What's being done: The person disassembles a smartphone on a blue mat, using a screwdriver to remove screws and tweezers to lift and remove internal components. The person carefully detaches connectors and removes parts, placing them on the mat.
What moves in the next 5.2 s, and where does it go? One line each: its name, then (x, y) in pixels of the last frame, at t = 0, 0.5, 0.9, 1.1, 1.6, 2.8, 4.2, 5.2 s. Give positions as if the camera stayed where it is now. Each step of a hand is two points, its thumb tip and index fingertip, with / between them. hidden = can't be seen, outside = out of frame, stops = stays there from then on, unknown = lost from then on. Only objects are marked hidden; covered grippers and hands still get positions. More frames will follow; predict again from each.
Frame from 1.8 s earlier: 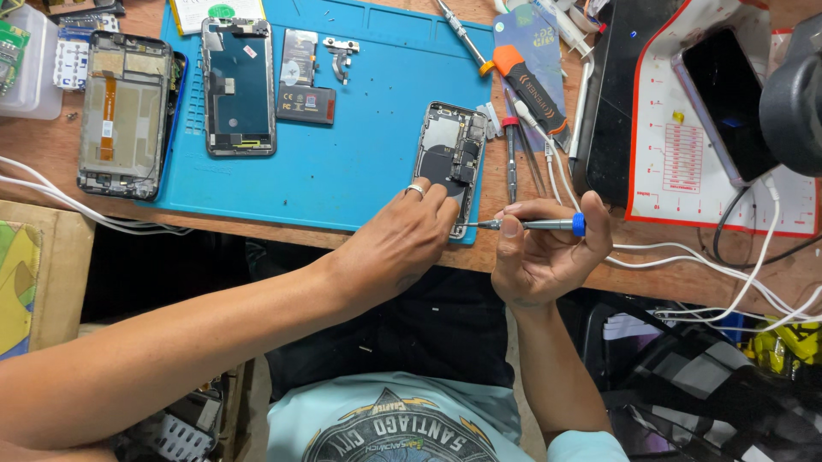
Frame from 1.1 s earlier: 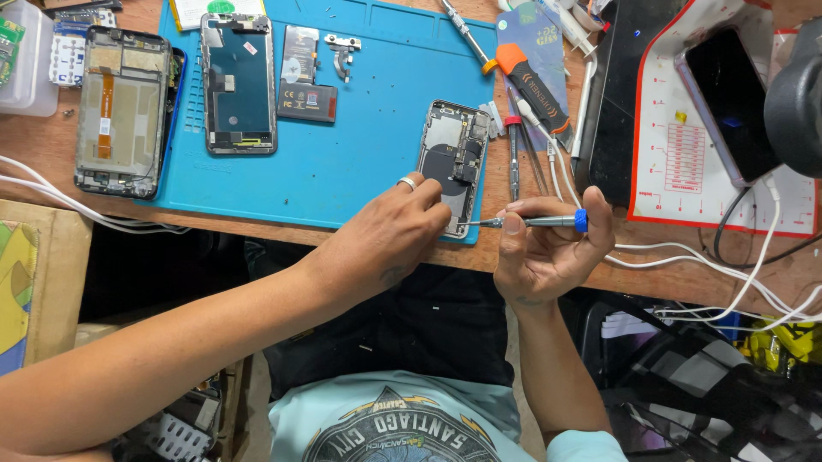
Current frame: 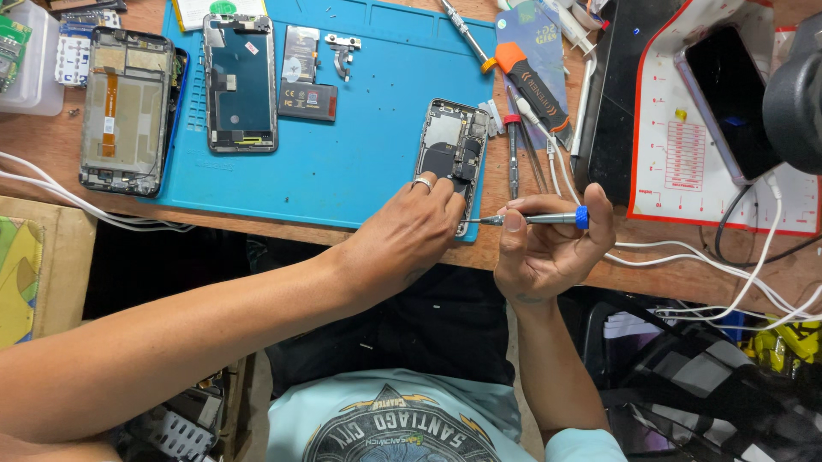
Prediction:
blue-capped precision screwdriver: (537, 219) (539, 216) (537, 216) (539, 215) (537, 215) (531, 215) (374, 181) (364, 185)
opened silver smartphone chassis: (451, 164) (449, 161) (447, 160) (447, 160) (447, 160) (447, 160) (418, 162) (398, 162)
left hand: (434, 235)/(436, 219) (420, 231)/(428, 220) (414, 236)/(421, 221) (416, 236)/(418, 226) (427, 214)/(422, 202) (408, 239)/(420, 214) (361, 221)/(356, 210) (354, 219)/(349, 209)
right hand: (513, 214)/(597, 187) (515, 212)/(598, 188) (514, 213)/(600, 183) (515, 212)/(599, 185) (512, 212)/(594, 185) (509, 209)/(588, 180) (426, 222)/(430, 211) (421, 230)/(422, 217)

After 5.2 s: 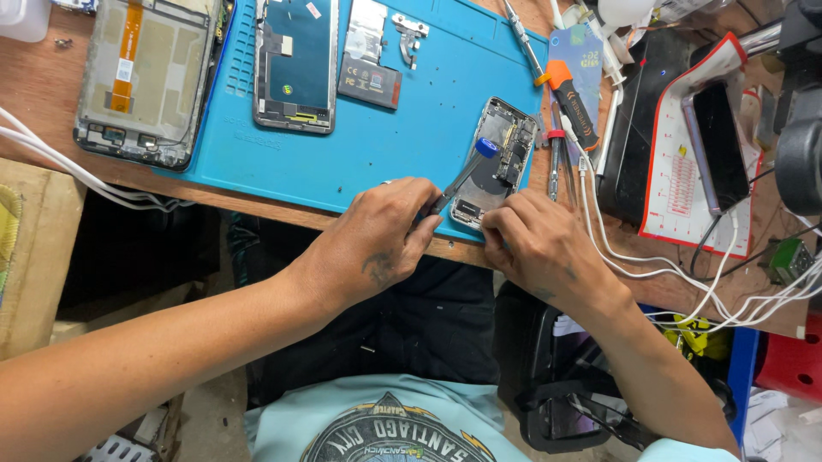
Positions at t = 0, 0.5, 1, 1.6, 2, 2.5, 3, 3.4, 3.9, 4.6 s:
blue-capped precision screwdriver: (456, 185) (459, 184) (483, 215) (485, 219) (487, 204) (520, 206) (603, 227) (585, 237) (586, 233) (569, 241)
opened silver smartphone chassis: (495, 166) (493, 168) (493, 168) (493, 168) (498, 172) (512, 164) (508, 168) (508, 172) (501, 175) (501, 175)
left hand: (443, 221)/(431, 208) (441, 222)/(432, 211) (434, 238)/(442, 223) (440, 237)/(439, 230) (442, 229)/(445, 215) (471, 226)/(479, 206) (463, 243)/(484, 214) (464, 242)/(484, 219) (441, 245)/(488, 226) (437, 247)/(484, 227)
right hand: (486, 234)/(495, 223) (493, 231)/(500, 217) (500, 119)/(510, 111) (482, 112)/(476, 103) (491, 156)/(488, 123) (495, 243)/(494, 199) (565, 231)/(653, 198) (547, 241)/(667, 230) (543, 240)/(658, 224) (518, 253)/(609, 236)

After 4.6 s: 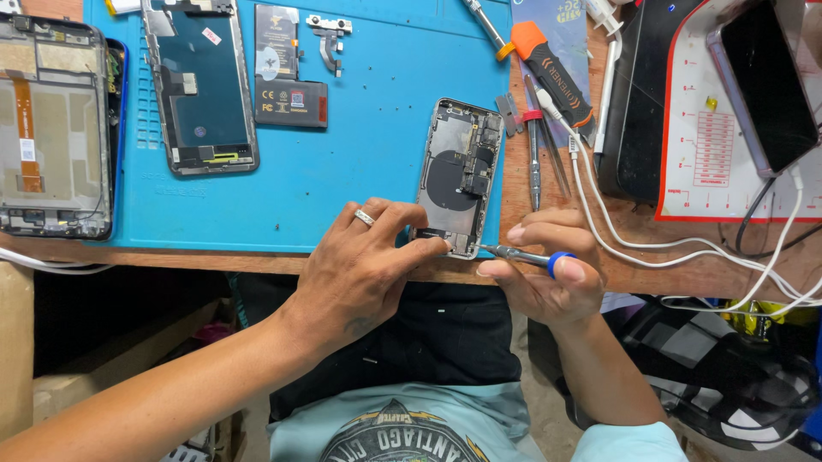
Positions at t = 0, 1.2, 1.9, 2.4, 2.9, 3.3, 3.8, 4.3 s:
blue-capped precision screwdriver: (529, 258) (531, 250) (530, 257) (536, 247) (533, 260) (534, 257) (543, 240) (562, 243)
left hand: (396, 267)/(442, 242) (432, 258)/(437, 241) (439, 245)/(436, 236) (445, 257)/(444, 250) (450, 265)/(457, 244) (441, 257)/(456, 241) (451, 264)/(461, 238) (464, 258)/(464, 237)
right hand: (483, 269)/(563, 258) (512, 256)/(581, 235) (497, 256)/(571, 248) (510, 255)/(594, 234) (499, 276)/(580, 259) (498, 269)/(584, 247) (516, 247)/(605, 217) (531, 250)/(642, 229)

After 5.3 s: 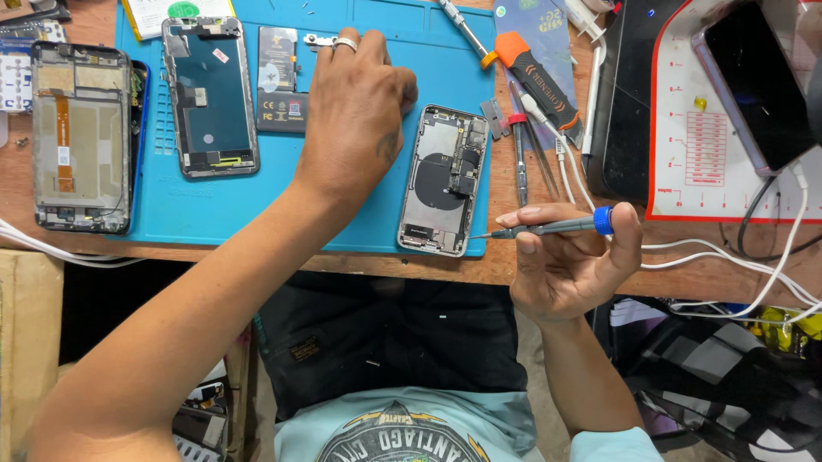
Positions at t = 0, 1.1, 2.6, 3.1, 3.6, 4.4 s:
blue-capped precision screwdriver: (550, 228) (547, 234) (514, 244) (506, 242) (517, 231) (526, 227)
left hand: (393, 97)/(401, 107) (405, 133)/(413, 125) (415, 253)/(433, 244) (420, 262)/(431, 246) (418, 259)/(433, 239) (407, 256)/(414, 232)
right hand: (524, 240)/(624, 206) (520, 239)/(625, 216) (488, 252)/(564, 230) (482, 255)/(553, 226) (490, 242)/(562, 206) (500, 237)/(583, 202)

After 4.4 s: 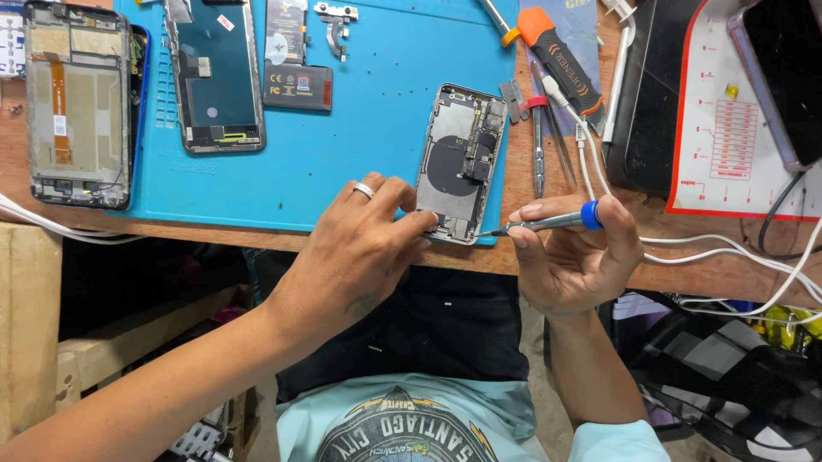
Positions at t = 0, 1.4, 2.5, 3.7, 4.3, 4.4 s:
blue-capped precision screwdriver: (547, 223) (547, 226) (383, 226) (330, 228) (326, 232) (317, 236)
left hand: (418, 248)/(428, 223) (430, 232)/(419, 229) (407, 253)/(392, 216) stops
right hand: (517, 232)/(613, 199) (519, 232)/(615, 199) (439, 238)/(481, 205) (428, 230)/(472, 203) (422, 236)/(458, 204) (415, 238)/(452, 210)

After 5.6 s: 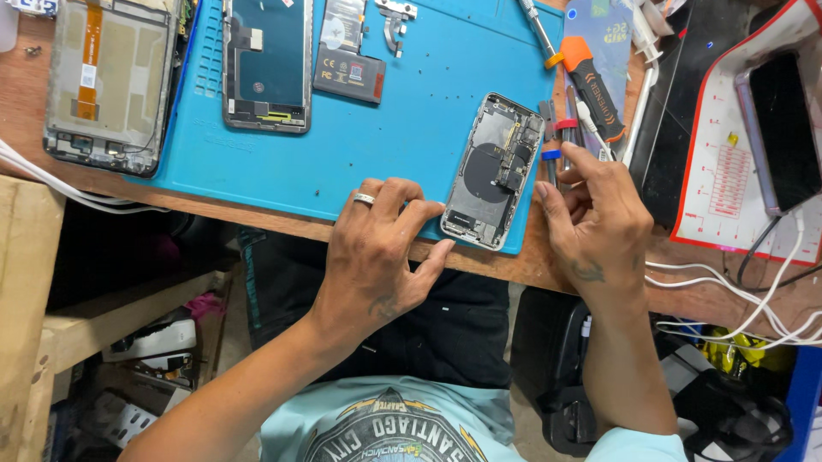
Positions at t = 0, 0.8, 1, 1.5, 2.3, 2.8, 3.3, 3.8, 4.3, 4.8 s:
blue-capped precision screwdriver: (554, 182) (579, 190) stops
red-capped precision screwdriver: (569, 141) (591, 171) (630, 160) (593, 180) (524, 218) (516, 225) (513, 230) (518, 259) (508, 272) (510, 265)
right hand: (542, 186)/(565, 149) (589, 182)/(599, 151) (622, 169)/(631, 156) (537, 214)/(634, 159) (470, 237)/(523, 199) (464, 239)/(519, 202) (475, 243)/(492, 212) (475, 261)/(502, 220) (483, 238)/(515, 211) (483, 242)/(514, 194)

